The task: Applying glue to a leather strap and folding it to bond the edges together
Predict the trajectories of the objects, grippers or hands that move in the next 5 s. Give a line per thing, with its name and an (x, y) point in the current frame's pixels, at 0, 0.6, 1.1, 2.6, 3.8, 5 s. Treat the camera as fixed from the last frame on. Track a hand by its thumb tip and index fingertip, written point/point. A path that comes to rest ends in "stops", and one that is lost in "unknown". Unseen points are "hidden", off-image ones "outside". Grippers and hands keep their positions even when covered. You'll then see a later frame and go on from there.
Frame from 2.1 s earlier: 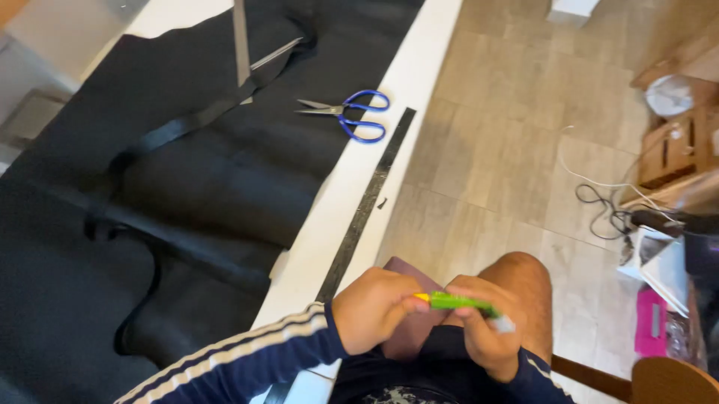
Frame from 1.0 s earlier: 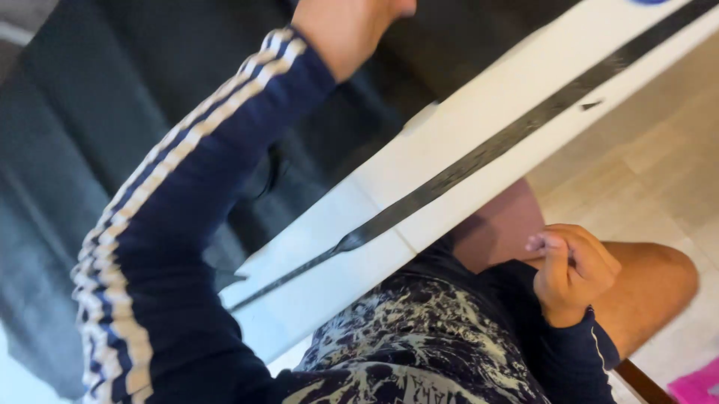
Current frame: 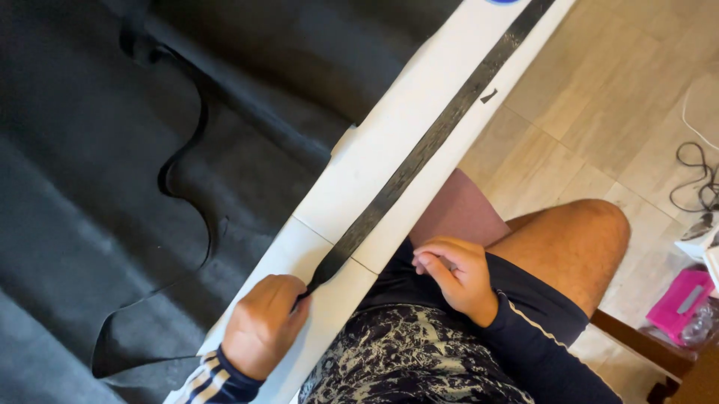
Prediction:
long black leather strap: (320, 276) (434, 168) (432, 178) (421, 178) stops
left hand: (307, 294)/(303, 294) (415, 195)/(409, 206) (418, 208)/(417, 206) (413, 198)/(410, 199) (400, 201)/(411, 199) (402, 202)/(410, 196)
right hand: (421, 254)/(414, 258) (447, 200)/(442, 192) (424, 204)/(431, 196) (422, 213)/(421, 209) stops

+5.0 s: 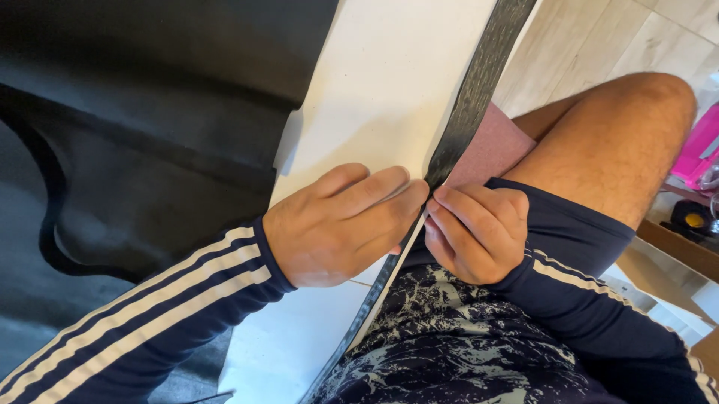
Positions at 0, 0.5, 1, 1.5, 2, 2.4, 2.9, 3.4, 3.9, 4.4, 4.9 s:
long black leather strap: (431, 189) (431, 184) (434, 180) (436, 175) (438, 177) (434, 175) (435, 178) (435, 174) stops
left hand: (406, 227)/(414, 202) (402, 221)/(416, 202) (408, 251)/(415, 199) (406, 252)/(420, 193) (414, 247)/(424, 196) (406, 242)/(410, 205) (405, 246)/(413, 201) (403, 245)/(417, 194) (402, 242)/(411, 194) (406, 250)/(412, 193) (404, 251)/(407, 196)
right hand: (431, 213)/(432, 203) (433, 211)/(432, 203) (430, 213)/(432, 200) (436, 209)/(434, 194) (438, 215)/(434, 199) (435, 218)/(427, 203) (441, 201)/(440, 193) (437, 203)/(433, 193) (443, 204)/(431, 189) (441, 215)/(430, 196) (429, 212)/(422, 192)

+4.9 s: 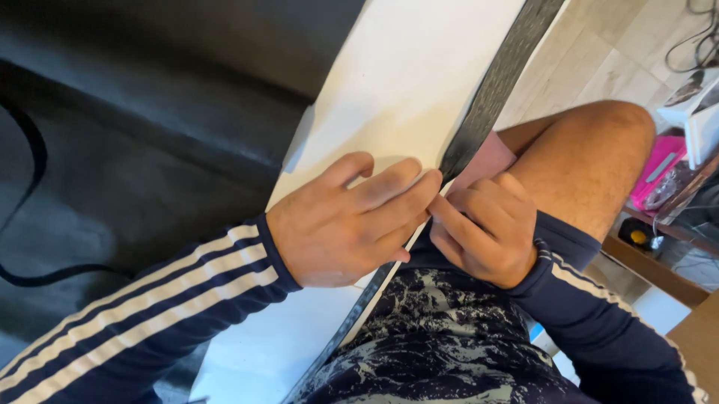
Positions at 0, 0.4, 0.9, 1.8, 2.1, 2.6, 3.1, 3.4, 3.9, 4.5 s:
long black leather strap: (445, 177) (449, 173) (452, 178) (459, 190) (453, 198) (553, 153) hidden outside outside outside
left hand: (411, 251)/(420, 198) (411, 252)/(421, 200) (422, 247)/(433, 203) (466, 251)/(443, 214) (457, 225)/(450, 230) (531, 183)/(540, 153) unknown
right hand: (437, 215)/(431, 195) (443, 211)/(435, 195) (462, 197)/(461, 181) (472, 180)/(472, 168) (458, 196)/(455, 185) (547, 176)/(541, 146) unknown

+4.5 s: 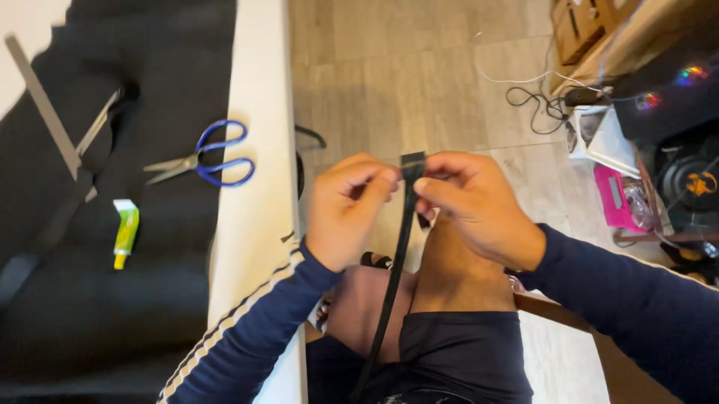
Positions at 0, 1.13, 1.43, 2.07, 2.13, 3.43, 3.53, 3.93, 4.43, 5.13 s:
long black leather strap: (412, 180) (398, 201) (393, 203) (395, 210) (395, 210) (385, 208) stops
left hand: (395, 171)/(402, 179) (383, 215)/(375, 228) (382, 218)/(359, 230) (384, 229)/(360, 235) (385, 228)/(359, 236) (380, 225)/(358, 241) (379, 227)/(359, 242) (376, 226)/(356, 242) (384, 230)/(377, 242) (373, 214)/(379, 217)
right hand: (415, 185)/(411, 174) (407, 217)/(401, 204) (401, 218)/(397, 215) (405, 220)/(401, 221) (403, 219)/(399, 220) (393, 223)/(406, 224) (391, 224)/(409, 226) (390, 224)/(399, 226) (391, 228)/(409, 231) (388, 225)/(399, 226)

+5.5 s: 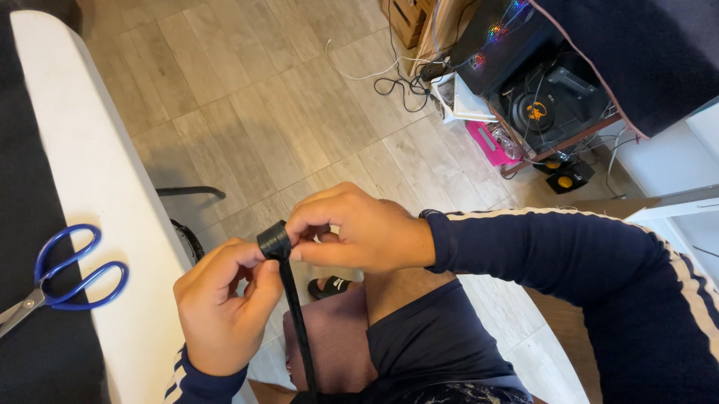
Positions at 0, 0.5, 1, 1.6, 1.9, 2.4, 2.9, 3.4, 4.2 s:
left hand: (269, 259)/(274, 259) (272, 261)/(275, 272) (279, 259)/(278, 269) (285, 261)/(279, 274) (286, 261)/(278, 276) (295, 271)/(286, 288) (273, 265)/(271, 284) (289, 273)/(269, 297) (274, 267)/(264, 296)
right hand: (291, 254)/(295, 252) (293, 250)/(290, 247) (293, 250)/(287, 238) (294, 250)/(289, 247) (293, 253)/(295, 249) (294, 268)/(306, 257) (292, 263)/(292, 259) (299, 269)/(299, 263) (287, 264)/(277, 255)

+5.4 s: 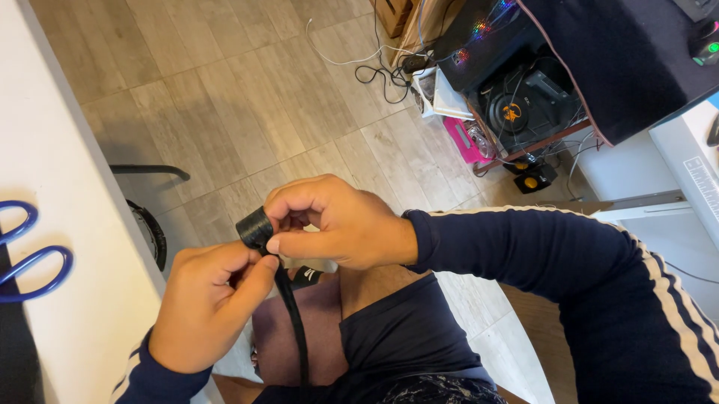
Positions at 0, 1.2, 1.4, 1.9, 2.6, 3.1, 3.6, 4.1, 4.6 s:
long black leather strap: (257, 233) (266, 242) (258, 241) (268, 240) (256, 241) (258, 228) (259, 225) (262, 218) (253, 210)
left hand: (272, 258)/(248, 291) (268, 264)/(248, 298) (261, 263)/(239, 300) (274, 265)/(252, 295) (271, 262)/(247, 298) (271, 250)/(252, 287) (265, 246)/(248, 289) (238, 232)/(252, 221) (236, 231)/(257, 206)
right hand: (268, 246)/(275, 243) (280, 258)/(292, 253) (276, 257)/(278, 252) (277, 258)/(290, 252) (272, 254)/(283, 250) (268, 243)/(278, 242) (271, 244)/(279, 244) (277, 230)/(276, 229) (284, 212)/(262, 216)

